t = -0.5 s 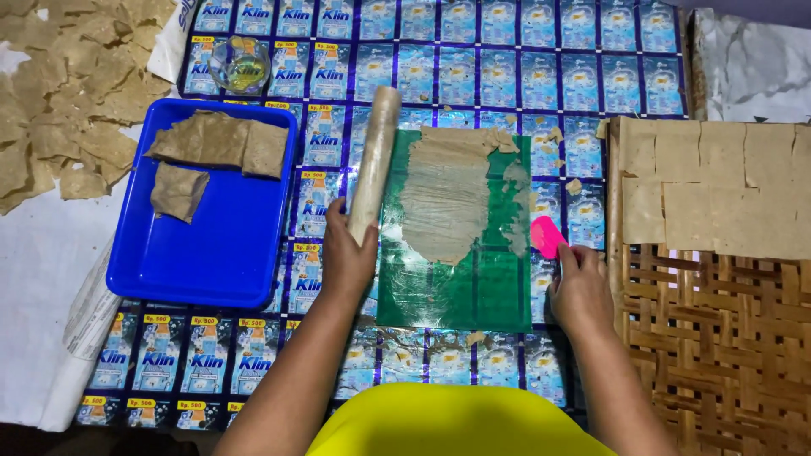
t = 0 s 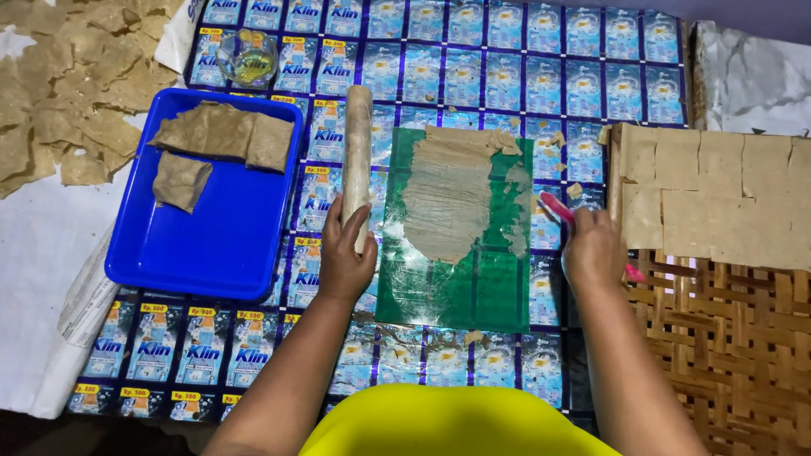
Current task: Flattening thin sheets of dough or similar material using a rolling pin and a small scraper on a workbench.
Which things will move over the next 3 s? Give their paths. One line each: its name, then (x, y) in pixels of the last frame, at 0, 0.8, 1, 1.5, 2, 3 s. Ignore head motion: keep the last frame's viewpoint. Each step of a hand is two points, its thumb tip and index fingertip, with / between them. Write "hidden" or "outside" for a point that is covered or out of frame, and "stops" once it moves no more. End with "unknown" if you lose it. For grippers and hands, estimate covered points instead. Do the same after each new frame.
pink plastic scraper: (590, 236) (547, 178) (533, 177) (486, 174) (517, 194) (528, 247)
right hand: (578, 234)/(578, 224) (522, 181)/(523, 179) (509, 179)/(511, 181) (461, 178)/(465, 178) (495, 194)/(498, 193) (506, 249)/(503, 243)

